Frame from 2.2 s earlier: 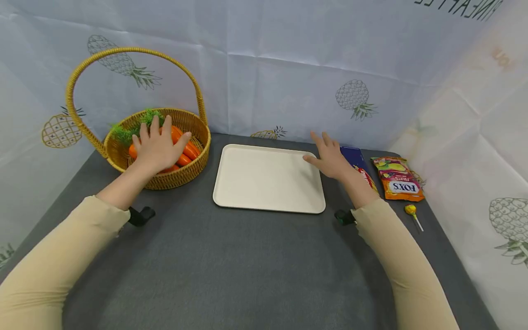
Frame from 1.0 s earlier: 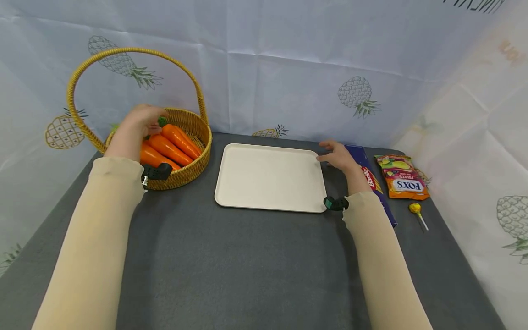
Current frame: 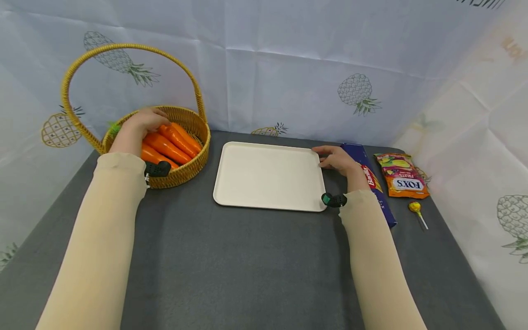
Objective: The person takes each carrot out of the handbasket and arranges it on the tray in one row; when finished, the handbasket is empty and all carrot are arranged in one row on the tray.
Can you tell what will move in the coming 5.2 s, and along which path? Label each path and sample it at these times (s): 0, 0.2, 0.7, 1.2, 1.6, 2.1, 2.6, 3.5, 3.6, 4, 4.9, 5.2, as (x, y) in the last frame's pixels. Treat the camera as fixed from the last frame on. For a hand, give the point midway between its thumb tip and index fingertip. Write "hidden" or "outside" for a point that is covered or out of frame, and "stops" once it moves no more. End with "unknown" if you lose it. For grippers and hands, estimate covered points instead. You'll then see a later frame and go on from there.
glossy orange carrot: (177, 140) (177, 140) (176, 141) (176, 141) (179, 138) (181, 136) (181, 134) (183, 111) (185, 111) (199, 115) (242, 146) (255, 151)
left hand: (164, 115) (165, 118) (167, 124) (168, 125) (172, 123) (175, 120) (175, 116) (167, 87) (169, 86) (185, 93) (238, 120) (247, 122)

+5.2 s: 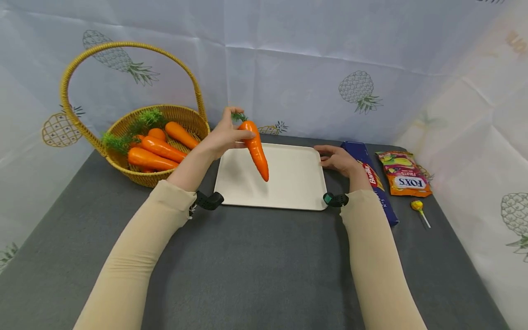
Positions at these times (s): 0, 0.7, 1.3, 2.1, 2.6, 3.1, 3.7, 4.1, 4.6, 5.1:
glossy orange carrot: (256, 149) (276, 163) (288, 167) (304, 175) (308, 179) stops
left hand: (247, 121) (258, 139) (286, 148) (304, 164) (308, 169) (309, 171) (308, 171) (304, 162) (296, 146) (280, 131)

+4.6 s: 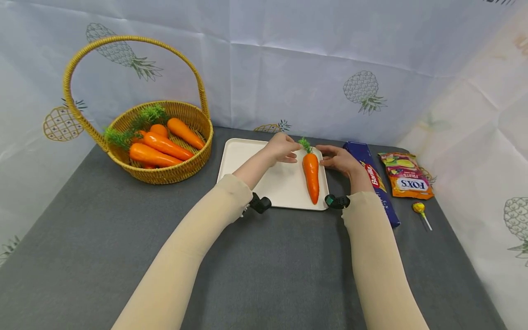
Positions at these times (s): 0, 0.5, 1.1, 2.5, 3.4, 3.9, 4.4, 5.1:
left hand: (299, 145) (283, 129) (244, 111) (178, 94) (159, 98) (172, 110) (178, 113) (185, 124)

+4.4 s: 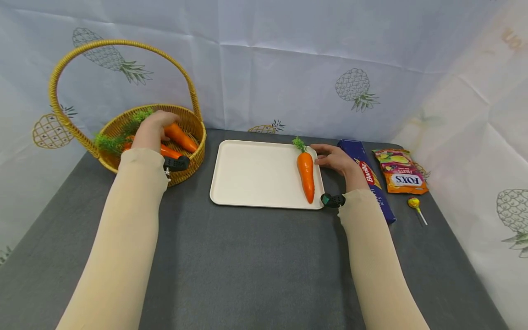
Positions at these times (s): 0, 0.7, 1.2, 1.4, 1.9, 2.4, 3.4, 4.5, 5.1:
light orange carrot: (179, 137) (181, 139) (182, 141) (183, 140) (184, 138) (180, 124) (189, 117) (241, 141) (262, 155)
left hand: (170, 116) (177, 127) (177, 125) (178, 127) (177, 122) (171, 107) (183, 99) (239, 121) (263, 134)

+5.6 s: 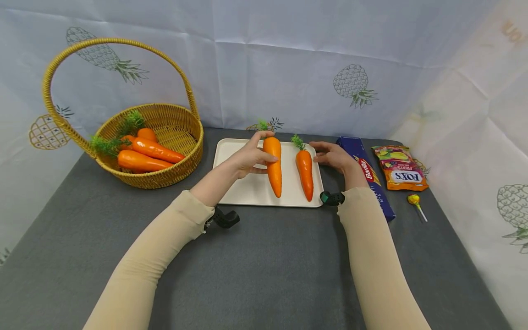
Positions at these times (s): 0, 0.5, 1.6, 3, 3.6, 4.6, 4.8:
light orange carrot: (274, 165) (282, 166) (291, 174) stops
left hand: (275, 144) (284, 148) (295, 159) (294, 159) (288, 152) (269, 127) (262, 121)

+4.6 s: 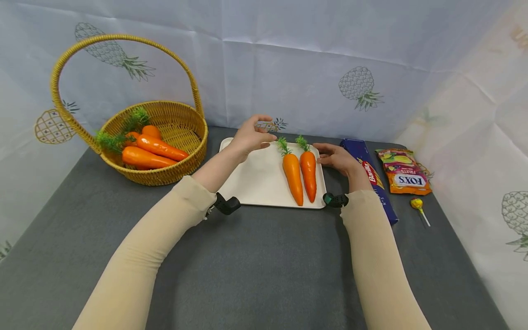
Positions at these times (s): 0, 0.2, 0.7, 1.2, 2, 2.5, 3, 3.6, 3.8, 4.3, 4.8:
left hand: (274, 127) (267, 121) (243, 114) (213, 111) (177, 107) (167, 114) (161, 120) (164, 133) (163, 134) (161, 142) (158, 145)

